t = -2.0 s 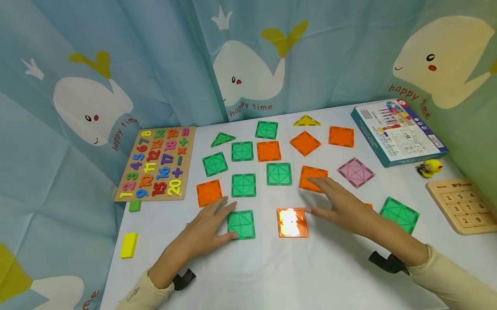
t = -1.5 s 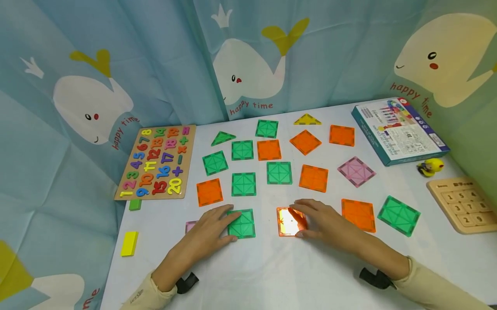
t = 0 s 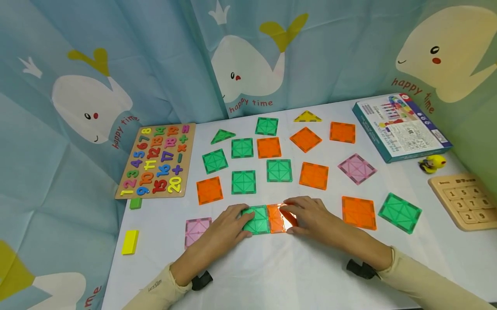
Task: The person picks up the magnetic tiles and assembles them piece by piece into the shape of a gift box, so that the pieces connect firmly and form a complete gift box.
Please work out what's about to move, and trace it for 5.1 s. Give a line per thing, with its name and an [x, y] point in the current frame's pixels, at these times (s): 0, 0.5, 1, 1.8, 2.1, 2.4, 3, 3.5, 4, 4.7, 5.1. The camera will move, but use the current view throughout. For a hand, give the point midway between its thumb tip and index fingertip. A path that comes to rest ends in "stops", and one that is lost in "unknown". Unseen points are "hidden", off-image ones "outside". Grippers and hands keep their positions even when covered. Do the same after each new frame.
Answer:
green square magnetic tile: [280, 171] [280, 171] [280, 171] [278, 183] [276, 191] stops
green square magnetic tile: [244, 182] [244, 182] [244, 182] [244, 182] [244, 182] [244, 182] [244, 182] [244, 182] [244, 182] [251, 193] [251, 193]
right hand: [294, 220] [300, 185] [292, 168] [290, 181] [288, 189] [288, 189] [291, 208] stops

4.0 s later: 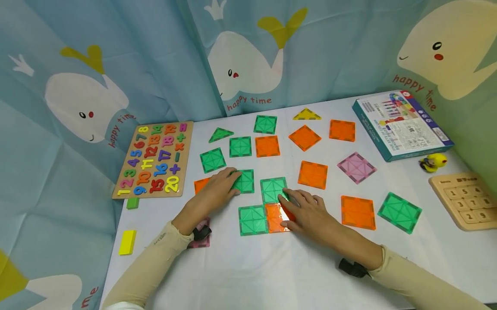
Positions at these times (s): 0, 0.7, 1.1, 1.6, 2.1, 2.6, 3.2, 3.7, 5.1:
green square magnetic tile: [242, 182] [249, 192] stops
orange square magnetic tile: [312, 175] [312, 175] [312, 175] [312, 175] [312, 175] [312, 174] [301, 187] stops
left hand: [251, 182] [258, 192] [259, 196] [265, 209] stops
right hand: [290, 211] [290, 211] [290, 211] [289, 210] [306, 190] [326, 176] [313, 186] [313, 188] [362, 208]

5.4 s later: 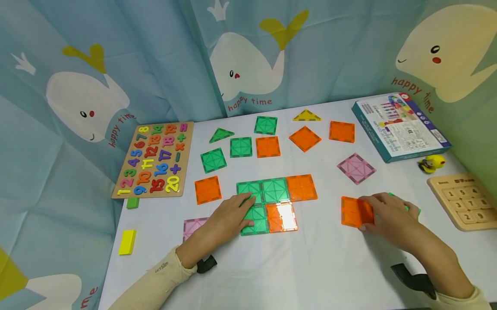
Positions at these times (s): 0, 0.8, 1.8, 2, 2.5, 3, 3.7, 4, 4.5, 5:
orange square magnetic tile: [358, 213] [317, 219] [309, 214] stops
orange square magnetic tile: [207, 190] [207, 190] [207, 190] [207, 190] [207, 190] [210, 192] [225, 195] stops
left hand: [265, 211] [265, 212] [264, 210] [262, 210] [230, 191] [223, 191] [236, 196] [227, 200] [209, 222] [209, 231]
right hand: [370, 215] [327, 221] [297, 211] [293, 210] stops

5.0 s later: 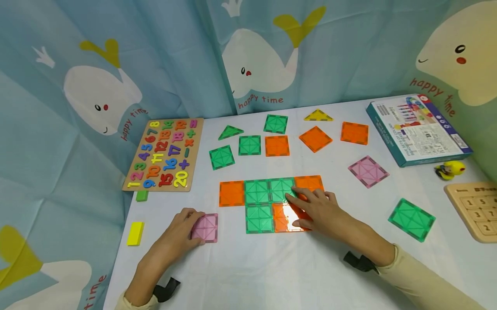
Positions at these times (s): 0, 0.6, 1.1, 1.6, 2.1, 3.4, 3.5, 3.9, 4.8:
pink square magnetic tile: [204, 228] [228, 220] [233, 220] stops
orange square magnetic tile: [277, 146] [277, 146] [277, 146] [277, 146] [277, 146] [279, 165] stops
left hand: [215, 228] [238, 222] [247, 218] [257, 207] stops
right hand: [300, 210] [299, 210] [299, 210] [300, 210] [319, 158] [293, 163] [292, 165] [289, 162] [259, 144]

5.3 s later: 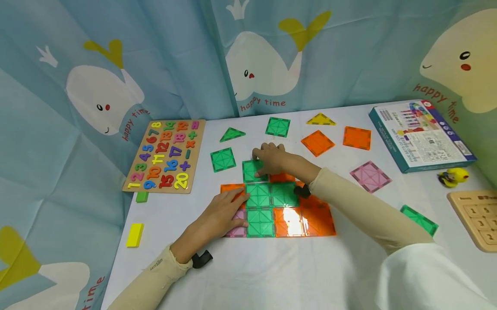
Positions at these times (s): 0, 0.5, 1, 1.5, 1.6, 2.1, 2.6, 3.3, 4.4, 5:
orange square magnetic tile: [318, 143] [318, 143] [320, 144] [328, 162] [331, 167] [347, 196] [360, 248] [271, 258] [262, 248] [262, 248]
pink square magnetic tile: [370, 177] [370, 177] [370, 177] [370, 177] [373, 177] [382, 182] stops
right hand: [264, 168] [290, 150] [332, 147] [342, 170] [344, 175] [362, 211] [374, 260] [287, 266] [402, 218] [432, 228]

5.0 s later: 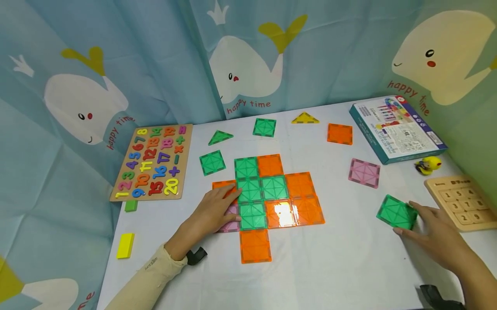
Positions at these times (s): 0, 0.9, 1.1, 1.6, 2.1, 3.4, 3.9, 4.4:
green square magnetic tile: [398, 214] [328, 253] [306, 255] [285, 243] stops
right hand: [412, 214] [340, 255] [318, 258] [299, 251] [302, 236] [320, 201] stops

